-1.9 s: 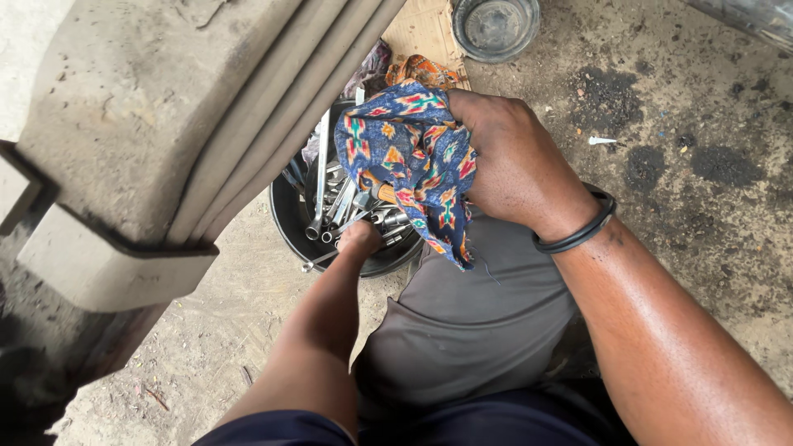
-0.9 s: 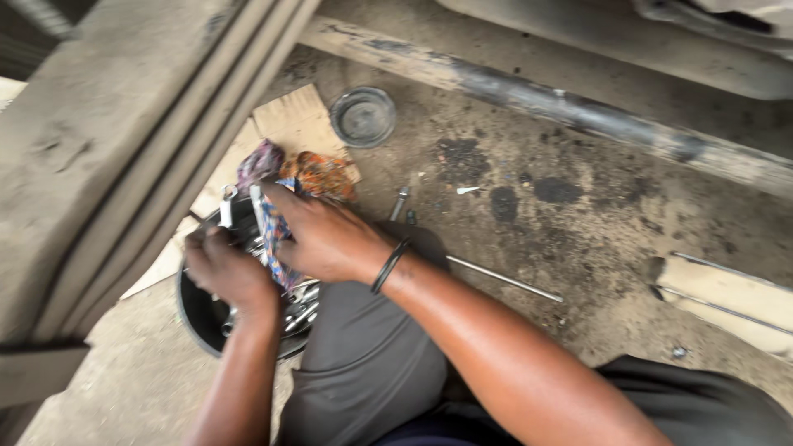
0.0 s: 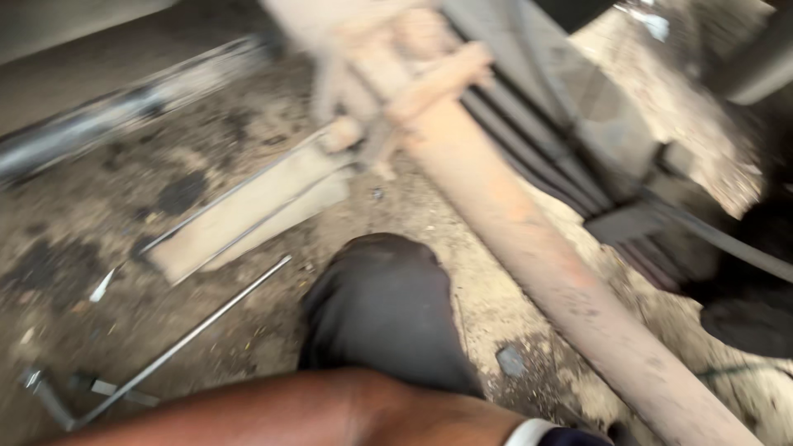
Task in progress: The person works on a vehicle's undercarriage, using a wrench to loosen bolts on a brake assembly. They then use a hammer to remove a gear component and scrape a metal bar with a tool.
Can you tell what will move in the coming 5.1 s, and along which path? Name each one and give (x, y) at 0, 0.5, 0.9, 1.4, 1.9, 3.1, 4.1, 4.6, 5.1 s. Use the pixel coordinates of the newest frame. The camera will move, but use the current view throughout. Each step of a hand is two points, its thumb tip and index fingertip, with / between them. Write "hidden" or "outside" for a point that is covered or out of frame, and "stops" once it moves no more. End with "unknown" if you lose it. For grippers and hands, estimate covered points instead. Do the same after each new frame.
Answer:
flat metal scraper blade: hidden hidden hidden (192, 189) (308, 101) (347, 96) (356, 76) (314, 81) (340, 68)
left hand: (116, 312)/(109, 310) (132, 301)/(126, 296) (125, 290)/(121, 282) (151, 179)/(129, 160) (200, 190)/(180, 130) (229, 197)/(203, 156) stops
right hand: outside (33, 192)/(49, 157) (24, 202)/(29, 161) (218, 198)/(211, 190) (316, 116)/(323, 115) (340, 103)/(339, 109) (339, 84)/(340, 89) (301, 86)/(307, 104) (340, 87)/(336, 76)

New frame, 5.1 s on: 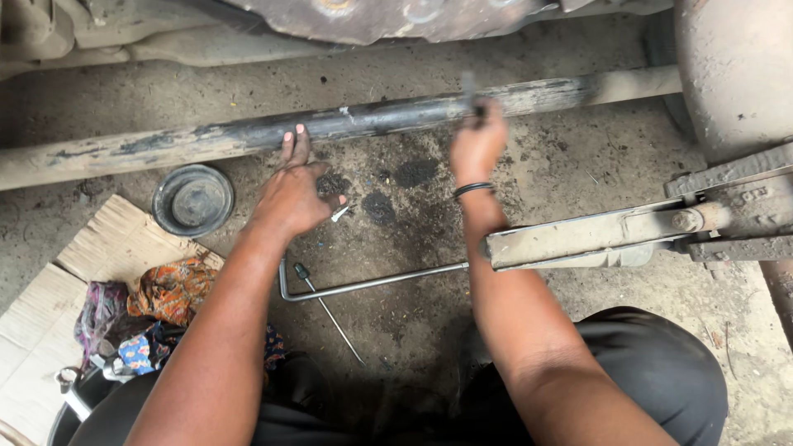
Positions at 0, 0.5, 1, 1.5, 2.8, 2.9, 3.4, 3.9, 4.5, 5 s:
flat metal scraper blade: (471, 94) (442, 107) (446, 107) (339, 132) (440, 108) (415, 116) (360, 132) (394, 121) (433, 115) (361, 119)
left hand: (345, 204)/(328, 165) (341, 207)/(325, 171) (284, 201)/(250, 139) (295, 202)/(251, 138) (300, 190)/(250, 136) (301, 190)/(250, 137) (305, 188)/(253, 138) (305, 188)/(258, 137) (301, 186)/(258, 134) (299, 184)/(258, 132)
right hand: (466, 113)/(465, 102) (431, 133)/(428, 125) (442, 122)/(441, 124) (342, 142)/(346, 145) (434, 123)/(434, 140) (413, 135)/(412, 145) (387, 149)/(384, 150) (409, 139)/(410, 146) (442, 140)/(445, 143) (391, 128)/(395, 130)

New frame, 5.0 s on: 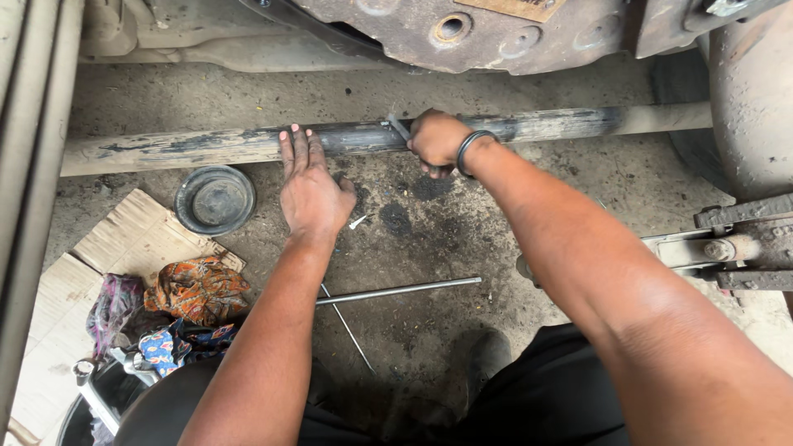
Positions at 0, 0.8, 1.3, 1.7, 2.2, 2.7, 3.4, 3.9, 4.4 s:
flat metal scraper blade: (399, 128) (403, 132) (414, 111) (332, 134) (480, 127) (471, 137) (436, 142) (490, 126) (524, 116)
right hand: (428, 137)/(429, 139) (435, 129)/(445, 137) (412, 119)/(421, 124) (354, 162)/(349, 156) (474, 144)/(469, 147) (463, 150)/(457, 147) (439, 161)/(438, 153) (493, 148)/(489, 152) (531, 136)/(528, 135)

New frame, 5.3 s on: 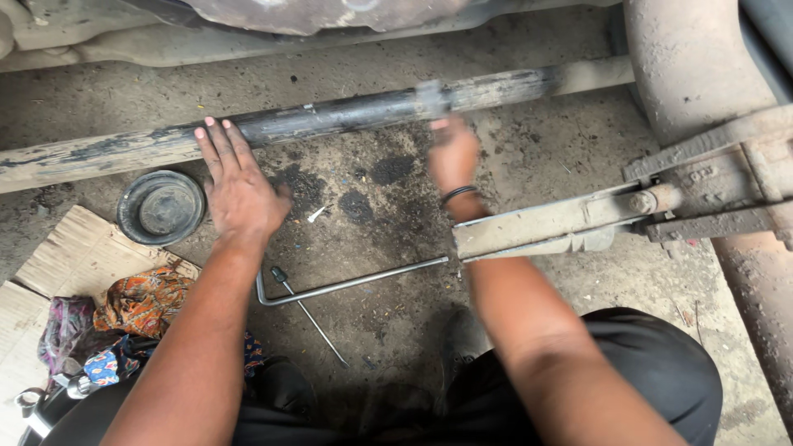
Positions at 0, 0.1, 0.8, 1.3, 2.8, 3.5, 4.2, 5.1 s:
flat metal scraper blade: (432, 102) (412, 106) (494, 77) (515, 84) (463, 94) (528, 78) (517, 77) (524, 73)
left hand: (288, 190)/(221, 123) (299, 185)/(241, 119) (341, 195)/(293, 118) (345, 196)/(302, 119) (341, 184)/(307, 118) (338, 185)/(305, 120) (342, 187)/(302, 120) (340, 198)/(307, 119)
right hand: (444, 128)/(443, 120) (434, 134)/(432, 126) (483, 102)/(479, 99) (500, 99)/(494, 108) (473, 122)/(475, 116) (512, 98)/(507, 98) (506, 96)/(500, 97) (514, 88)/(509, 98)

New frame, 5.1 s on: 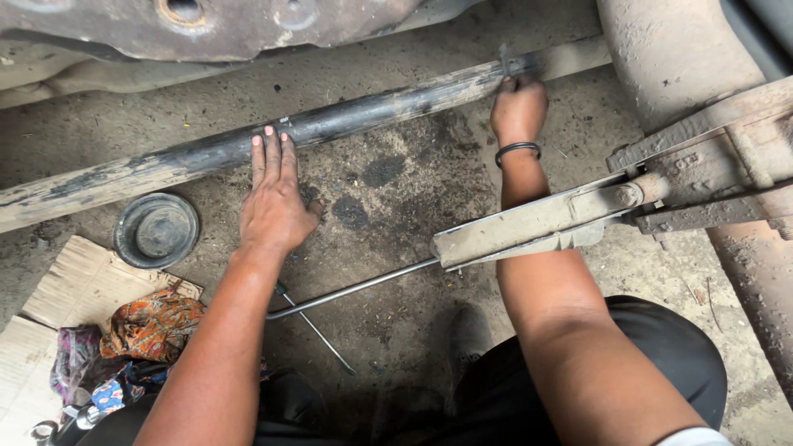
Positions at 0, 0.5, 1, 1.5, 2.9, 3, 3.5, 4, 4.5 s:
flat metal scraper blade: (506, 63) (489, 73) (481, 76) (514, 78) (486, 87) (412, 112) (418, 117) (448, 92) (492, 84)
right hand: (496, 80)/(491, 90) (485, 85)/(484, 98) (476, 98)/(472, 100) (500, 95)/(495, 101) (478, 114)/(473, 106) (443, 129)/(441, 116) (442, 137)/(435, 127) (449, 122)/(446, 116) (482, 110)/(479, 111)

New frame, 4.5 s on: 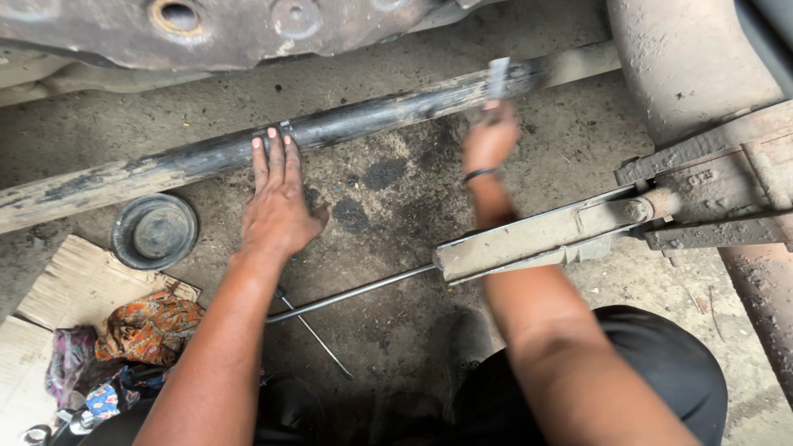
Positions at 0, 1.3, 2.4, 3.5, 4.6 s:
flat metal scraper blade: (498, 81) (505, 91) (426, 105) (518, 77) (492, 85)
right hand: (488, 107)/(485, 108) (492, 111)/(484, 111) (451, 128)/(450, 118) (502, 96)/(496, 95) (479, 99)/(474, 101)

